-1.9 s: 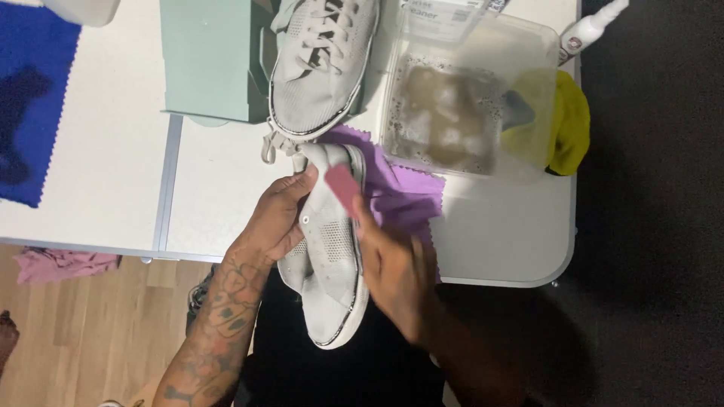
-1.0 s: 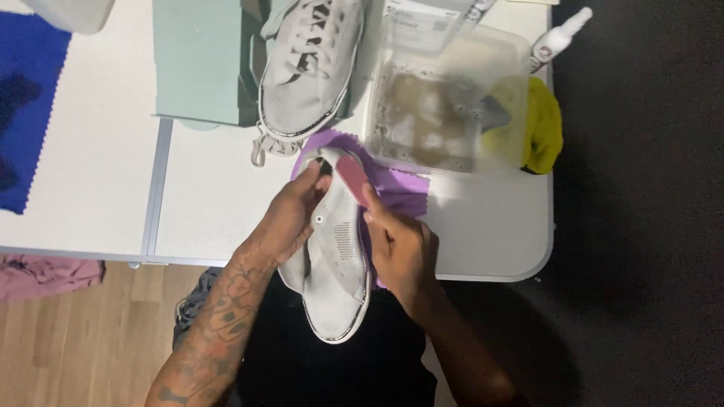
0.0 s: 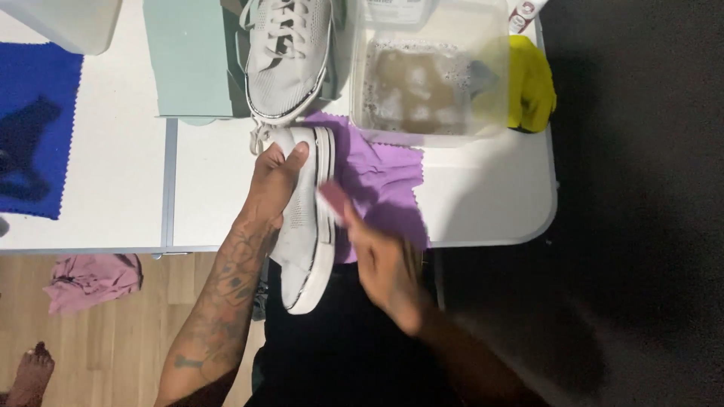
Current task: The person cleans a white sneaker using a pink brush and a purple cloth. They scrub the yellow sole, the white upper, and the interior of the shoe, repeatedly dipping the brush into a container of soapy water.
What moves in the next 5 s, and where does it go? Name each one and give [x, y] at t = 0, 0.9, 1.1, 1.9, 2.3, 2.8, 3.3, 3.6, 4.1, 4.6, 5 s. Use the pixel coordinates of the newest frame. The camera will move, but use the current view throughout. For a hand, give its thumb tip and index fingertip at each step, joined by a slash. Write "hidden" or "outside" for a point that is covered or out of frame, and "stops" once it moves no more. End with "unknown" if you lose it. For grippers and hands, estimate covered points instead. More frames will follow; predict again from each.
white sneaker without laces: [303, 217] [278, 194] [280, 189] [278, 177] [275, 183] [269, 180] [264, 177] [269, 182] [271, 190] [269, 200] [263, 205]
pink brush: [340, 208] [421, 84] [435, 91] [359, 195] [359, 232] [339, 190] [295, 148] [362, 214] [338, 172] [339, 193] [333, 203]
left hand: [301, 150]/[273, 165] [329, 242]/[334, 232] [326, 234]/[337, 217] [338, 197]/[339, 194] [327, 203]/[333, 189] [334, 204]/[339, 175] [340, 206]/[338, 164] [335, 206]/[334, 177] [333, 221]/[319, 175] [329, 206]/[332, 230] [320, 215]/[323, 226]
right hand: [357, 236]/[345, 211] [436, 88]/[417, 88] [451, 90]/[426, 99] [375, 217]/[370, 190] [373, 259]/[366, 228] [363, 213]/[343, 187] [321, 178]/[297, 153] [379, 238]/[367, 212] [364, 199]/[341, 172] [361, 215]/[339, 190] [366, 224]/[337, 203]

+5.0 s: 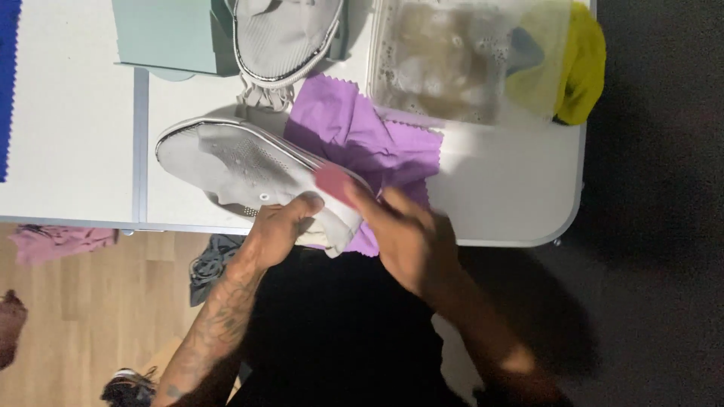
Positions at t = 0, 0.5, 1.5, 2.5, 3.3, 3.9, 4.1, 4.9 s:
white sneaker without laces: [258, 179] [255, 186] [255, 172] [268, 166] [274, 164] [278, 162] [281, 162] [274, 167]
pink brush: [342, 188] [244, 162] [298, 155] [262, 136] [250, 109] [250, 113] [255, 127] [287, 143]
left hand: [324, 197]/[324, 206] [320, 212]/[315, 217] [259, 180]/[253, 163] [190, 156]/[272, 130] [262, 159]/[272, 155] [281, 171]/[287, 151] [285, 170]/[282, 138] [261, 169]/[283, 147]
right hand: [377, 214]/[347, 190] [274, 204]/[255, 161] [329, 177]/[299, 150] [290, 145]/[257, 140] [288, 128]/[251, 126] [281, 134]/[239, 119] [288, 140]/[246, 132] [313, 155]/[302, 166]

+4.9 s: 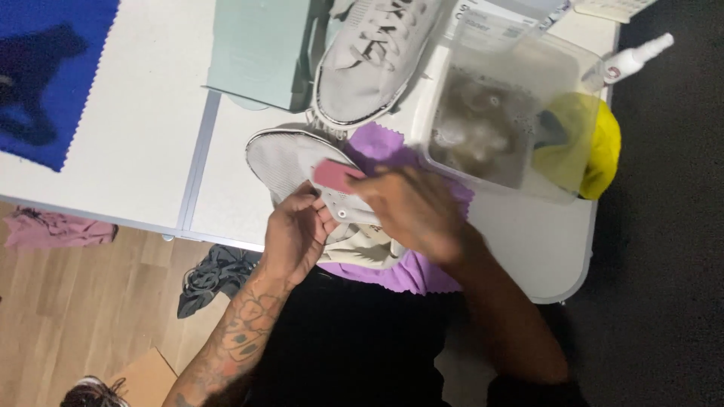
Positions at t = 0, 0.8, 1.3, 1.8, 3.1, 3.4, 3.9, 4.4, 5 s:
white sneaker without laces: [326, 198] [326, 192] [332, 196] [333, 194] [336, 193] [336, 193] [335, 190] [343, 195] [332, 187]
pink brush: [343, 179] [375, 202] [489, 108] [502, 168] [548, 162] [560, 165] [557, 191] [527, 188] [531, 196]
left hand: [311, 197]/[332, 180] [316, 198]/[335, 174] [321, 200]/[333, 177] [324, 199]/[335, 178] [308, 220]/[254, 179] [345, 245]/[317, 225] [356, 224]/[341, 211] [285, 188]/[297, 180] [350, 219]/[340, 204]
right hand: [366, 193]/[351, 200] [418, 217]/[394, 203] [492, 120]/[477, 103] [532, 159]/[518, 155] [574, 204]/[558, 182] [567, 217]/[560, 197] [550, 238]/[557, 214] [536, 239]/[545, 215] [534, 252]/[550, 227]

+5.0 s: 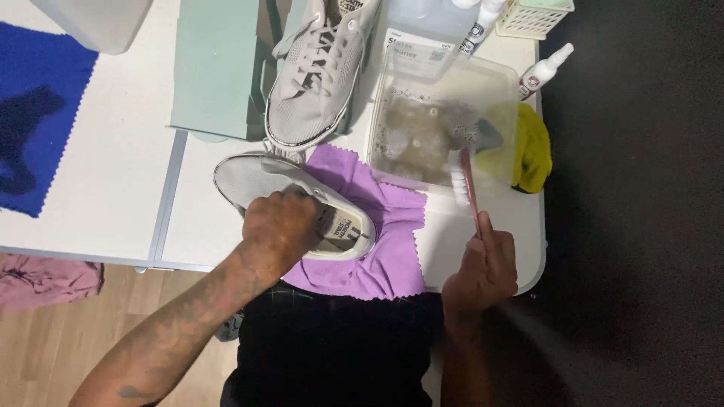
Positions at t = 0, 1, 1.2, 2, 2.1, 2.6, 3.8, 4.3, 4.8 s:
white sneaker without laces: [296, 206] [305, 210] [299, 206] [299, 206] [297, 204] [296, 204] [344, 217] [349, 234] [306, 228]
pink brush: [466, 190] [462, 184] [459, 186] [554, 244] [561, 221] [561, 240] [375, 195] [400, 159] [362, 234]
left hand: [315, 234]/[305, 221] [228, 168]/[230, 173] [202, 198]/[204, 192] [343, 251]/[316, 203] [348, 278]/[340, 209] [313, 225]/[310, 211] [313, 213]/[326, 226] [322, 255]/[334, 260] [270, 253]/[281, 226]
right hand: [478, 240]/[486, 216] [471, 234]/[477, 208] [470, 235]/[476, 211] [497, 290]/[544, 276] [506, 273]/[548, 248] [490, 267]/[536, 243] [381, 224]/[381, 192] [406, 197]/[406, 158] [364, 263]/[374, 228]

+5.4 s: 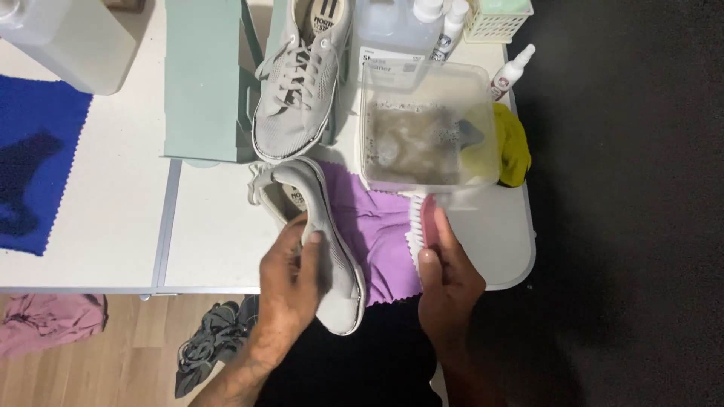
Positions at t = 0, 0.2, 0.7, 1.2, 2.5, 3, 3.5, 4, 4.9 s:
white sneaker without laces: [319, 243] [324, 242] [330, 243] [330, 240] [329, 242] [327, 242] [302, 310] [309, 265] [298, 237]
pink brush: [425, 232] [440, 225] [461, 146] [399, 131] [407, 163] [420, 166] [452, 167] [464, 172] [455, 174]
left hand: [313, 234]/[327, 227] [327, 233]/[335, 223] [308, 257]/[325, 222] [314, 250]/[339, 213] [313, 250]/[338, 214] [278, 223]/[297, 219] [254, 335]/[254, 336] [291, 327]/[308, 309] [312, 300]/[295, 267]
right hand: [427, 253]/[441, 214] [440, 246]/[457, 212] [444, 164]/[455, 131] [409, 138]/[395, 115] [426, 188]/[417, 158] [441, 197]/[436, 167] [467, 203]/[473, 169] [469, 210]/[476, 181] [462, 214]/[467, 186]

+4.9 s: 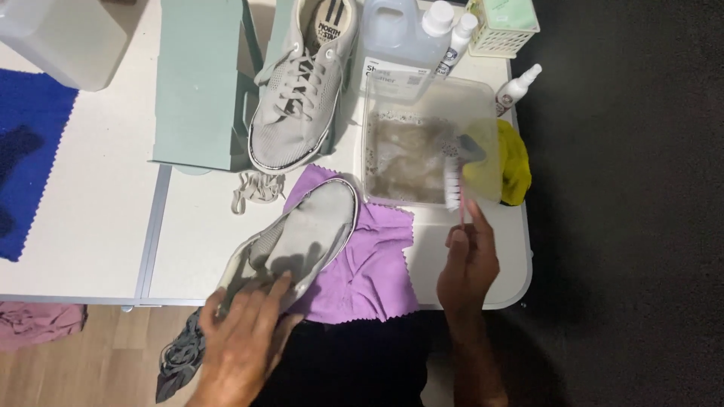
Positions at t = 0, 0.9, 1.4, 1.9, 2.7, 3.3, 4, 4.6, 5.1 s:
white sneaker without laces: [290, 251] [296, 254] [288, 264] [302, 246] [338, 182] [368, 194] [358, 189] [350, 208] [347, 202]
pink brush: [456, 192] [434, 197] [450, 204] [434, 206] [443, 78] [477, 50] [448, 91] [433, 125] [444, 92]
left hand: [302, 318]/[285, 284] [279, 320]/[261, 298] [261, 320]/[250, 334] [244, 288]/[226, 314] [316, 268]/[283, 307] [323, 300]/[311, 331] [315, 290]/[303, 321] [304, 303]/[294, 338] [310, 295]/[293, 327]
right hand: [461, 235]/[468, 205] [443, 235]/[448, 205] [461, 241]/[465, 209] [442, 232]/[459, 196] [467, 125]/[465, 74] [493, 111]/[495, 57] [475, 132]/[463, 103] [456, 142]/[448, 125] [456, 124]/[460, 119]

